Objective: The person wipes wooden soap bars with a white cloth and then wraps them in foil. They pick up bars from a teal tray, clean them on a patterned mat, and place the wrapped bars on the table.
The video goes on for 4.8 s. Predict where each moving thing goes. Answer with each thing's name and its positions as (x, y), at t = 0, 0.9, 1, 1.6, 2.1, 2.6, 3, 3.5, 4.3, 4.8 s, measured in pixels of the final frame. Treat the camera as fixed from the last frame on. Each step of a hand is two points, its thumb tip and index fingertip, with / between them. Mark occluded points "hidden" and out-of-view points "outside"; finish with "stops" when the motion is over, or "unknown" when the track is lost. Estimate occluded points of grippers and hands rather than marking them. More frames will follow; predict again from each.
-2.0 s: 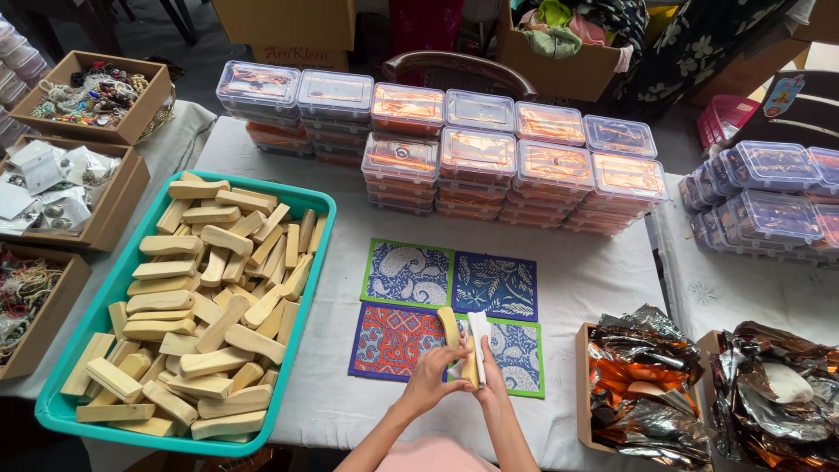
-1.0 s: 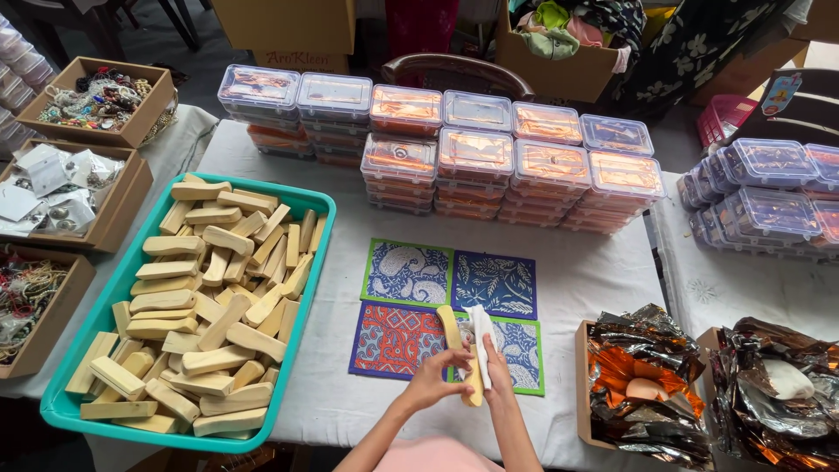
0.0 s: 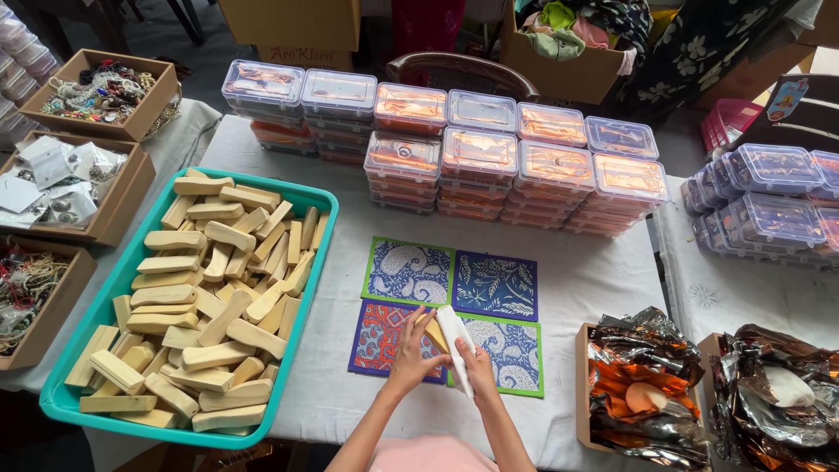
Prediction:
pale wooden soap bar: (437, 334) (422, 341) (421, 343) (404, 332) (416, 329) stops
pale wooden soap bar: (449, 328) (449, 328) (449, 328) hidden hidden (459, 356) (450, 333) (477, 349) (458, 338) (459, 333)
white cloth: (455, 344) (481, 336) (477, 331) (440, 320) (468, 326) (466, 347) (469, 324) (483, 326) (469, 349) (482, 326)
left hand: (450, 364)/(431, 309) (402, 355)/(391, 333) (402, 356)/(394, 331) (406, 345)/(389, 330) (427, 340)/(418, 327) (462, 345)/(457, 320) (445, 327)/(433, 314) (477, 372)/(469, 355) (460, 354)/(451, 315) (451, 348)/(438, 326)
right hand: (459, 338)/(448, 341) (492, 328)/(485, 323) (488, 323)/(479, 320) (439, 325)/(457, 304) (466, 328)/(470, 317) (466, 332)/(456, 344) (480, 327)/(466, 324) (496, 329)/(479, 324) (473, 334)/(463, 346) (486, 327)/(484, 322)

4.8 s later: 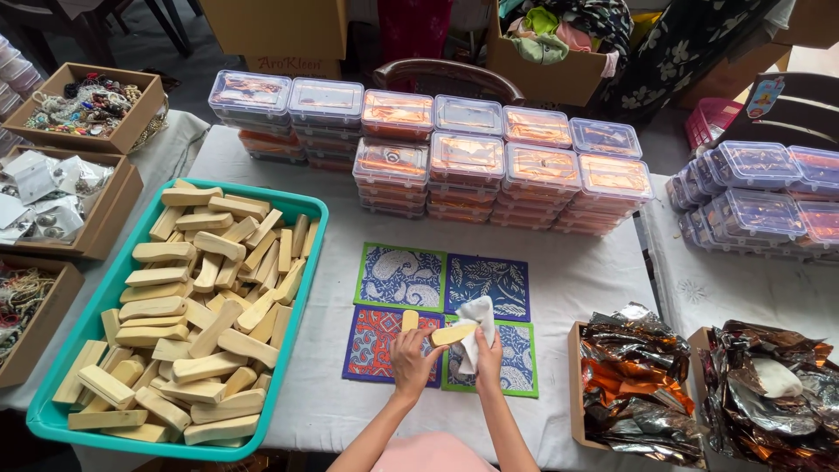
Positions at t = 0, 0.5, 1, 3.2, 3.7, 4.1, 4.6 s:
pale wooden soap bar: (454, 334) (456, 339) (456, 336) (456, 336) (450, 345) (484, 324) (469, 333)
white cloth: (476, 326) (499, 334) (422, 322) (335, 328) stops
left hand: (445, 349)/(432, 327) (447, 358)/(441, 336) (439, 348)/(423, 326) (439, 359)/(436, 330) (431, 347)/(427, 321) (396, 329)/(395, 316) (407, 345)/(418, 336)
right hand: (480, 327)/(478, 322) (504, 335)/(505, 327) (442, 355)/(432, 325) outside/(692, 442) (444, 366)/(446, 328) (478, 325)/(500, 305) (469, 349)/(479, 328)

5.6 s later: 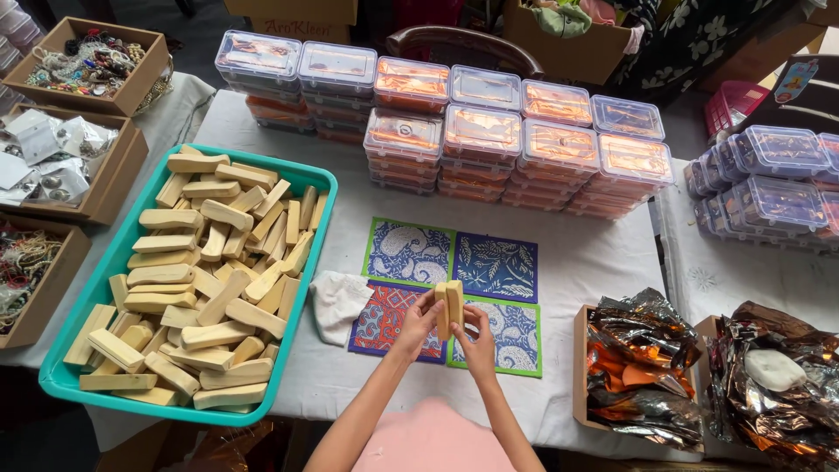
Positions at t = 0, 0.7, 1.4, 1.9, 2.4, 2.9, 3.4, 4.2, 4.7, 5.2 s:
pale wooden soap bar: (442, 311) (447, 311) (455, 315) (434, 303) (426, 304) (438, 305) (446, 301) stops
pale wooden soap bar: (455, 307) (461, 309) (465, 309) (448, 306) (427, 309) (438, 310) (445, 308) stops
left hand: (440, 300)/(442, 288) (448, 301)/(446, 287) (451, 324)/(455, 300) (432, 325)/(435, 282) (413, 312)/(417, 288) (417, 311)/(428, 287) (430, 313)/(431, 283) (427, 309)/(434, 281) (427, 308)/(433, 283) (427, 314)/(425, 277)
right hand: (452, 322)/(464, 305) (475, 313)/(464, 304) (454, 334)/(461, 318) (456, 328)/(469, 306) (440, 319)/(436, 291) (452, 322)/(445, 293) (462, 320)/(466, 277) (461, 318)/(461, 296) (460, 317)/(461, 296) (462, 319)/(462, 287)

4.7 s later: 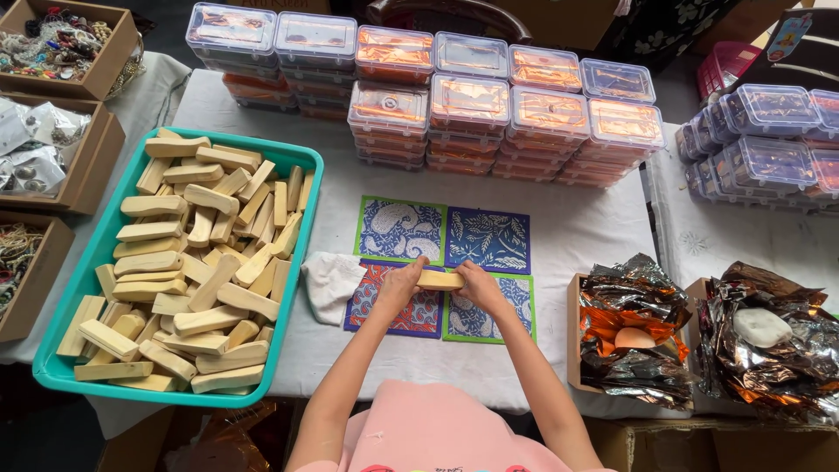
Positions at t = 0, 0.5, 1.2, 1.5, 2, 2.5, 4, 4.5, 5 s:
silver and copper foil sheet: hidden hidden hidden hidden hidden hidden (635, 316) (645, 305) (530, 273)
smooth round pale stone: (633, 340) (633, 340) (633, 340) (633, 340) (633, 340) hidden (636, 332) (653, 325) (640, 324)
left hand: (420, 287)/(425, 261) (421, 293)/(417, 256) (392, 324)/(394, 304) (392, 327)/(395, 306) (391, 319)/(391, 304) (409, 316)/(409, 303) (609, 346)/(611, 342) (621, 308)/(621, 304) (503, 299)/(497, 299)
right hand: (454, 295)/(454, 274) (455, 297)/(454, 264) (452, 301)/(470, 278) (452, 300)/(471, 279) (453, 310)/(470, 282) (597, 310)/(603, 299) (631, 340)/(656, 315) (646, 329)/(672, 315) (630, 314)/(647, 299)

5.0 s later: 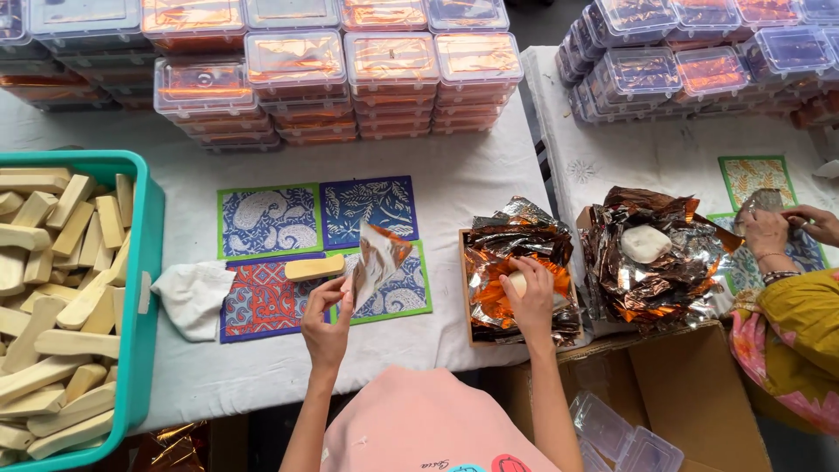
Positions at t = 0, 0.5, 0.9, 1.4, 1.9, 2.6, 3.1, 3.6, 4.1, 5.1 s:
silver and copper foil sheet: (378, 262) (344, 322) (317, 374) (260, 344) (264, 325) (276, 318) (282, 284) (303, 260) (295, 263) (210, 267)
left hand: (351, 296)/(345, 298) (307, 302)/(307, 303) (263, 299)/(269, 300) (267, 304)/(261, 285) (278, 283)/(275, 282) (230, 261)/(222, 254) (220, 258)/(194, 246) (300, 311)/(313, 285) (297, 312)/(307, 289) (245, 296)/(241, 267)
right hand: (499, 279)/(513, 260) (386, 304)/(369, 296) (346, 322)/(346, 324) (322, 315)/(303, 303) (250, 365)/(284, 301) (314, 309)/(322, 306) (333, 279)/(343, 281) (340, 269)/(343, 263) (328, 274)/(329, 266) (325, 285)/(323, 264)

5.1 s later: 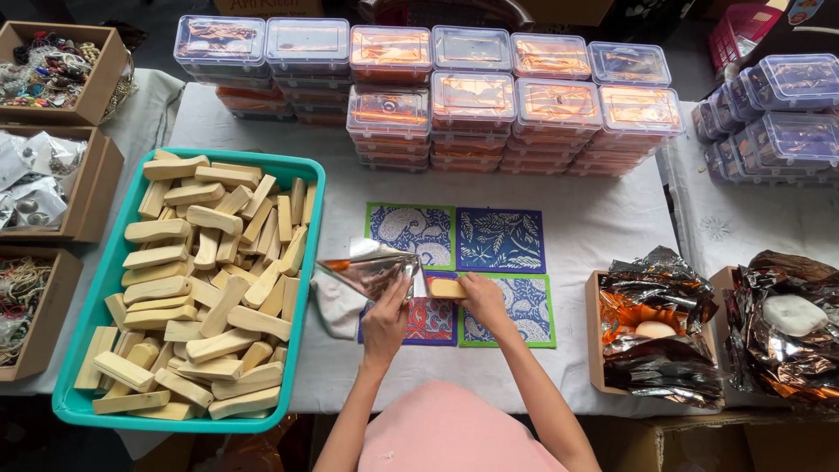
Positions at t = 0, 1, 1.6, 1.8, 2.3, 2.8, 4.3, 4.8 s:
pale wooden soap bar: (447, 287) (442, 288) (456, 276) (455, 280) (458, 298) stops
pale wooden soap bar: (447, 294) (436, 296) (451, 284) (451, 288) (457, 306) (459, 307) (461, 317) (463, 309)
silver and copper foil sheet: (376, 271) (446, 265) (446, 258) (445, 260) (447, 268) (451, 264) (454, 270) (455, 276)
left hand: (402, 302)/(404, 275) (472, 349)/(473, 315) (470, 347)/(477, 314) (456, 347)/(450, 308) (442, 332)/(435, 308) (439, 296)/(437, 280) (444, 315)/(445, 285) (456, 321)/(458, 313)
right hand: (457, 302)/(458, 282) (443, 308)/(447, 285) (463, 294)/(465, 268) (460, 297)/(463, 270) (468, 315)/(464, 287) (465, 315)/(459, 289) (480, 320)/(474, 285) (480, 319)/(471, 292)

